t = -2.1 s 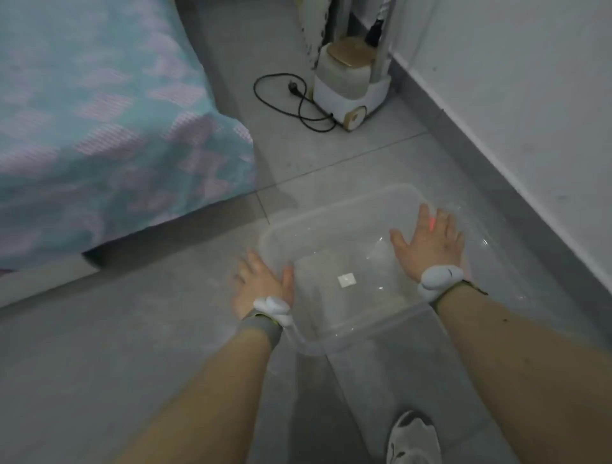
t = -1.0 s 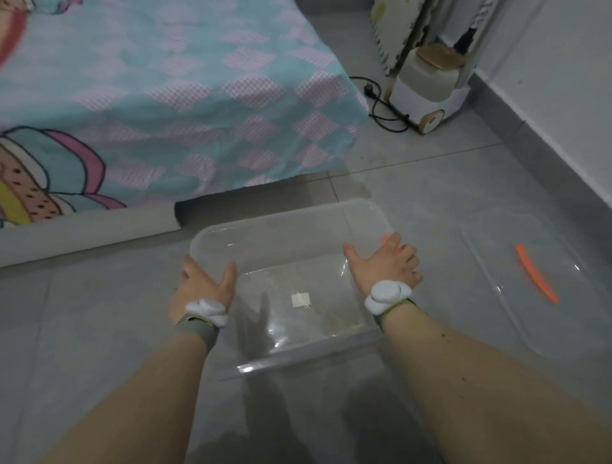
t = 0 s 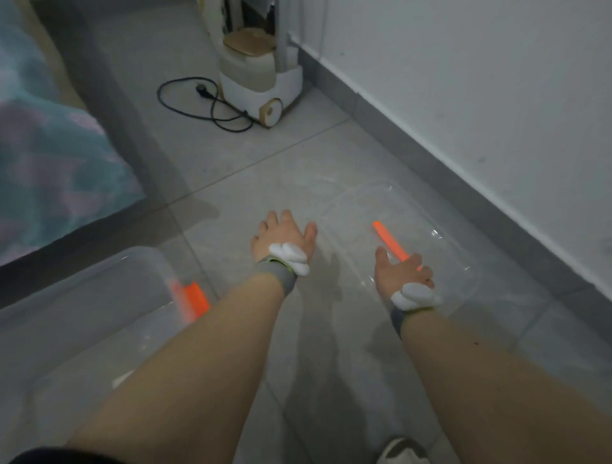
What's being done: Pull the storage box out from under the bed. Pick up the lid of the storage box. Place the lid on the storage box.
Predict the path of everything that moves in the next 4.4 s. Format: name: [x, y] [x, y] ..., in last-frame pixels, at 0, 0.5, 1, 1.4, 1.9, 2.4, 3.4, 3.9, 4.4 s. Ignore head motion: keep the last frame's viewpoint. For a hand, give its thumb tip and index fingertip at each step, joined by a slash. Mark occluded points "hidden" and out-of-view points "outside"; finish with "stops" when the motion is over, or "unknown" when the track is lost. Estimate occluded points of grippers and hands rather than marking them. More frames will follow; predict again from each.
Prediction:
clear plastic lid with orange handle: [396, 249] [396, 249] [359, 247] [326, 267] [311, 225] [132, 121] outside outside [24, 390]
left hand: [311, 223]/[284, 210] [342, 232]/[321, 224] [307, 235]/[284, 224] [277, 249]/[238, 256] [236, 192]/[208, 210] outside outside outside outside
right hand: [383, 247]/[419, 258] [413, 273]/[447, 279] [384, 269]/[410, 249] [362, 272]/[383, 245] [372, 186]/[408, 198] [294, 13]/[336, 54] [81, 185]/[63, 224] [104, 258]/[96, 269] [156, 319]/[175, 275]

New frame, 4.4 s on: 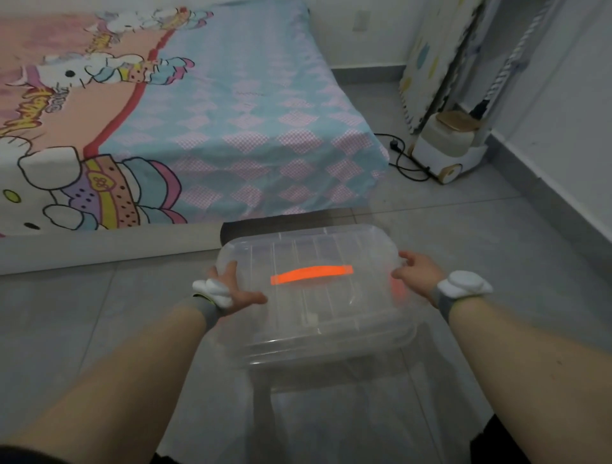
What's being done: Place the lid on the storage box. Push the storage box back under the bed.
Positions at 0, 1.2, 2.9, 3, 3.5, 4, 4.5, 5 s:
clear plastic storage box with orange latches: [318, 320] [318, 320] [312, 318] [313, 313] [335, 277] [332, 254] [328, 238] [325, 226]
clear plastic lid with orange handle: [313, 281] [311, 293] [311, 294] [313, 290] [340, 257] [337, 231] [333, 212] [332, 204]
left hand: [267, 293]/[231, 260] [233, 278]/[201, 276] [235, 287]/[212, 290] [241, 282]/[215, 282] [305, 306]/[267, 256] [300, 286]/[274, 248] [299, 254]/[279, 244] [288, 227]/[285, 221]
right hand: [390, 276]/[398, 256] [380, 264]/[398, 281] [388, 271]/[406, 287] [391, 272]/[410, 291] [412, 270]/[425, 279] [406, 261]/[425, 256] [392, 236]/[405, 238] [380, 216]/[385, 220]

